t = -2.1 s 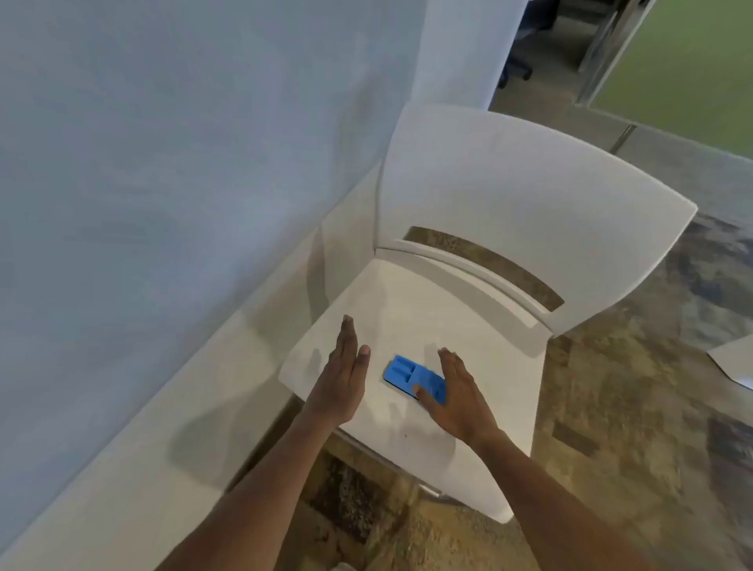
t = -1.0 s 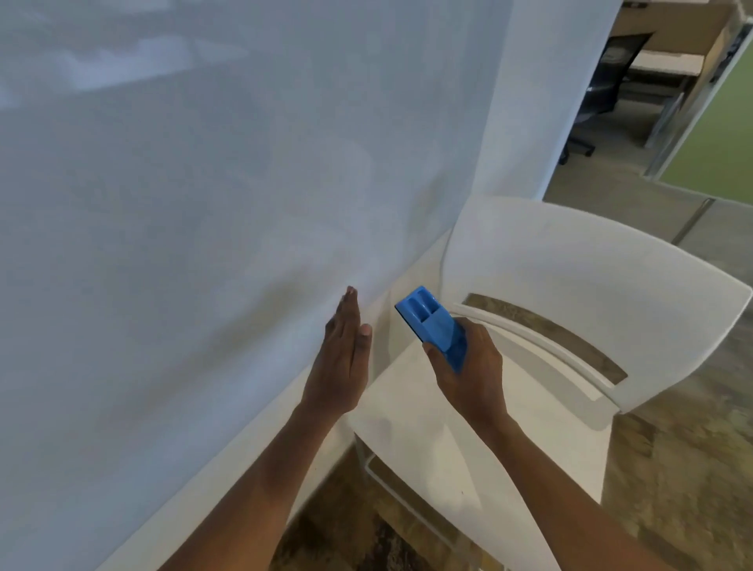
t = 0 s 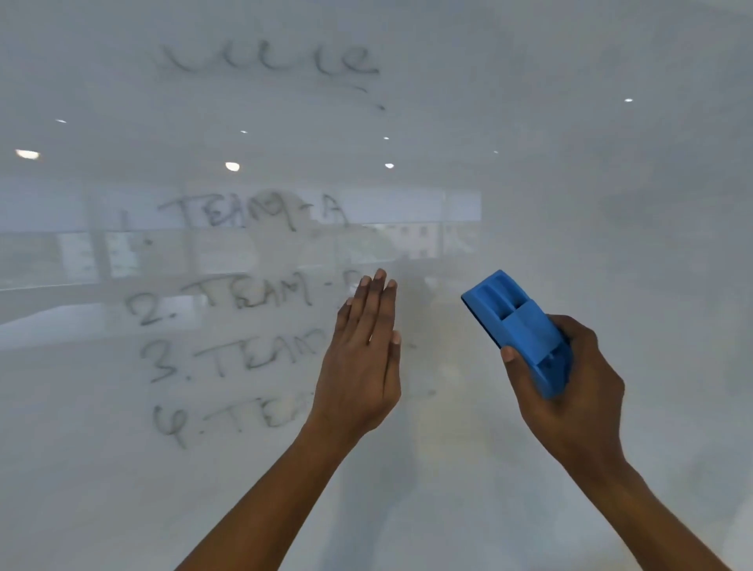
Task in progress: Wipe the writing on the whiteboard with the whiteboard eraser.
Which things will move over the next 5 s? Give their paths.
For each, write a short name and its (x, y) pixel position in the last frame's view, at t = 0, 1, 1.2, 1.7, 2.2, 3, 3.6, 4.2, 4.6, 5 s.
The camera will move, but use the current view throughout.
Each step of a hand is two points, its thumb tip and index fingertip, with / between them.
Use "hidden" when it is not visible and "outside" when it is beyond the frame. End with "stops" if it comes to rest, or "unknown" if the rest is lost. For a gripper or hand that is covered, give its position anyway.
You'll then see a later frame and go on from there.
blue whiteboard eraser: (524, 330) (269, 229) (254, 218) (272, 211) (294, 215) (320, 222) (323, 192) (315, 268) (361, 112) (323, 256)
left hand: (378, 329)/(372, 276) (66, 251)/(8, 180) (62, 247)/(5, 179) (65, 232)/(13, 175) (80, 212)/(43, 160) stops
right hand: (503, 352)/(537, 318) (255, 269)/(293, 211) (243, 254)/(286, 197) (261, 242)/(302, 194) (284, 244)/(316, 200) (324, 244)/(341, 204) (337, 202)/(352, 159) (327, 277)/(334, 236) (360, 141)/(389, 103) (337, 253)/(337, 215)

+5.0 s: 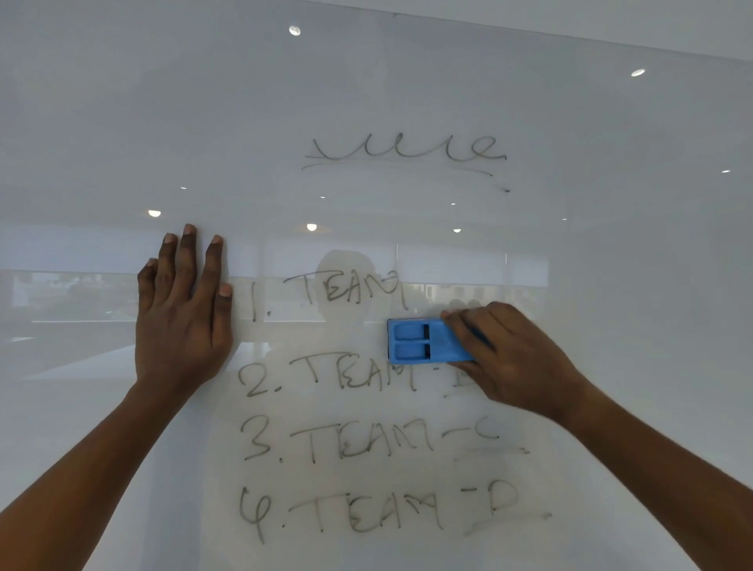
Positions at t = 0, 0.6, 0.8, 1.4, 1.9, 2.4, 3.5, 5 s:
blue whiteboard eraser: (438, 340) (446, 181) (416, 245) (399, 182) (439, 137) (519, 136) (342, 165) (402, 210)
right hand: (454, 339)/(456, 298) (445, 220)/(472, 185) (431, 257)/(447, 209) (412, 204)/(443, 161) (420, 160)/(471, 145) (490, 151)/(538, 156) (344, 196)/(383, 164) (417, 230)/(458, 207)

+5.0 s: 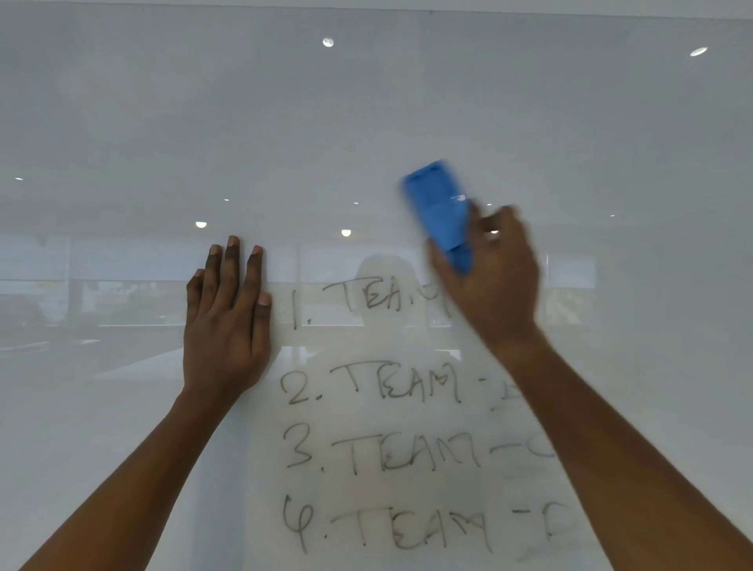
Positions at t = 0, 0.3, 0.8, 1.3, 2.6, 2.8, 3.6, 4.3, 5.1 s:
blue whiteboard eraser: (442, 213) (468, 238) (549, 239) (509, 243) (366, 237) (312, 337) (327, 281) (352, 259) (287, 341)
left hand: (257, 295)/(246, 249) (258, 294)/(246, 248) (257, 294)/(245, 248) (256, 294)/(244, 247) (253, 293)/(245, 247) (251, 293)/(245, 247) (224, 286)/(208, 238) (218, 290)/(209, 244) (218, 290)/(207, 244)
right hand: (459, 234)/(503, 208) (453, 259)/(505, 241) (509, 261)/(562, 254) (482, 261)/(537, 250) (355, 283)/(386, 253) (328, 350)/(344, 309) (337, 304)/(361, 271) (346, 289)/(382, 266) (303, 364)/(320, 326)

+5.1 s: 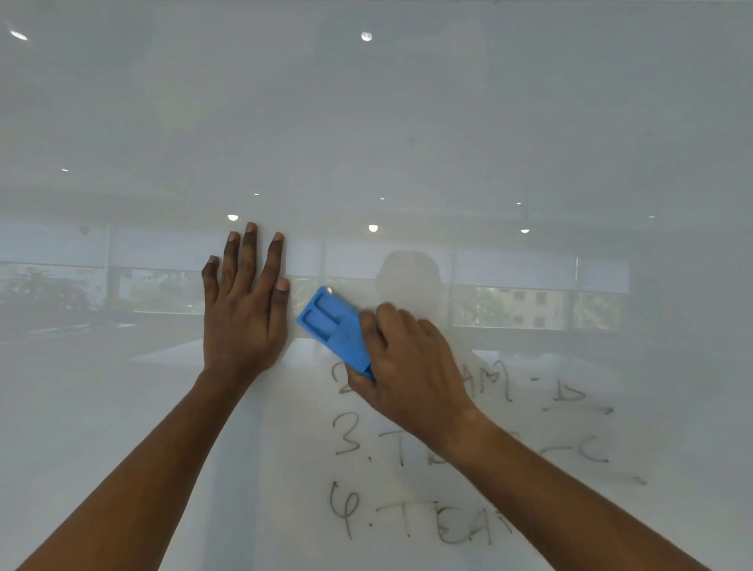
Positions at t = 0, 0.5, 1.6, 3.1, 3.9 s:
blue whiteboard eraser: (341, 331) (519, 228) (519, 229) (445, 340) (362, 428)
left hand: (275, 279)/(266, 234) (277, 280)/(269, 236) (302, 336)/(284, 291) stops
right hand: (356, 355)/(373, 318) (501, 255)/(552, 240) (501, 253)/(551, 236) (409, 373)/(453, 354) (390, 421)/(381, 379)

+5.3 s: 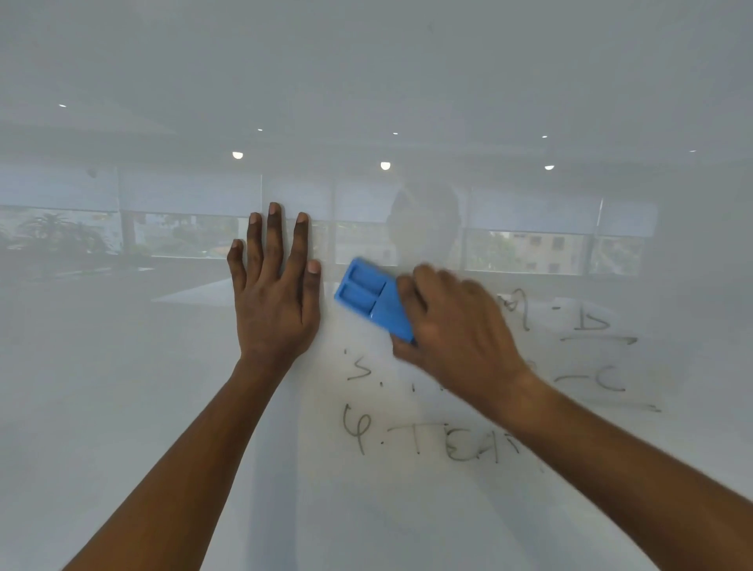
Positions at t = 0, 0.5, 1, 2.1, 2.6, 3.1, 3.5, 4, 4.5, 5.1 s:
blue whiteboard eraser: (380, 299) (405, 316) (558, 307) (672, 327) (568, 331) (498, 345) (633, 338) (635, 339) (635, 342) (416, 382)
left hand: (305, 261)/(289, 215) (306, 262)/(288, 215) (306, 261)/(289, 215) (305, 262)/(289, 214) (305, 262)/(289, 214) (306, 263)/(290, 214) (306, 261)/(288, 215) (300, 358)/(280, 314) stops
right hand: (407, 326)/(417, 287) (405, 335)/(434, 310) (501, 318)/(544, 324) (638, 330)/(681, 350) (573, 349)/(620, 348) (485, 364)/(527, 348) (600, 350)/(655, 354) (601, 347)/(657, 353) (600, 350)/(653, 358) (404, 401)/(447, 386)

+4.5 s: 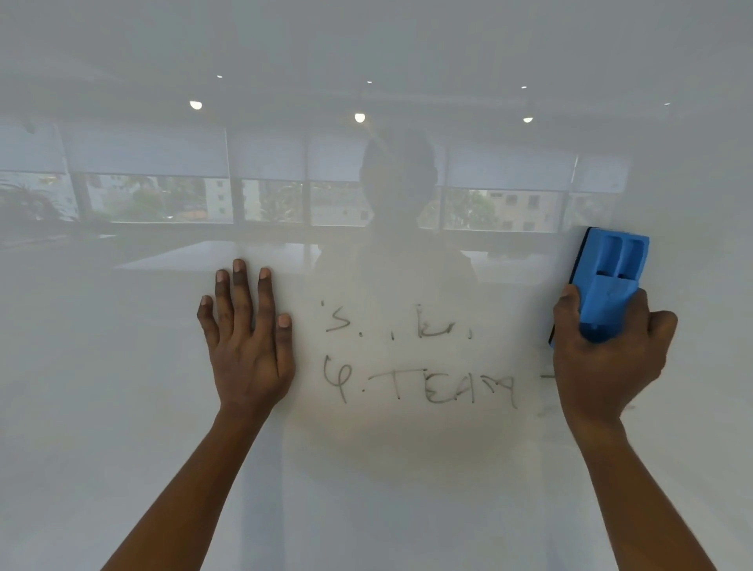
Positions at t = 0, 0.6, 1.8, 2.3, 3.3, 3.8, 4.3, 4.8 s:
blue whiteboard eraser: (607, 283) (396, 331) (493, 341) (640, 356) (665, 409) (659, 408) (665, 409) (437, 395)
right hand: (574, 291)/(622, 297) (384, 350)/(427, 333) (469, 352)/(511, 353) (594, 354)/(628, 372) (633, 404)/(654, 433) (627, 407)/(653, 432) (639, 406)/(658, 438) (433, 412)/(472, 397)

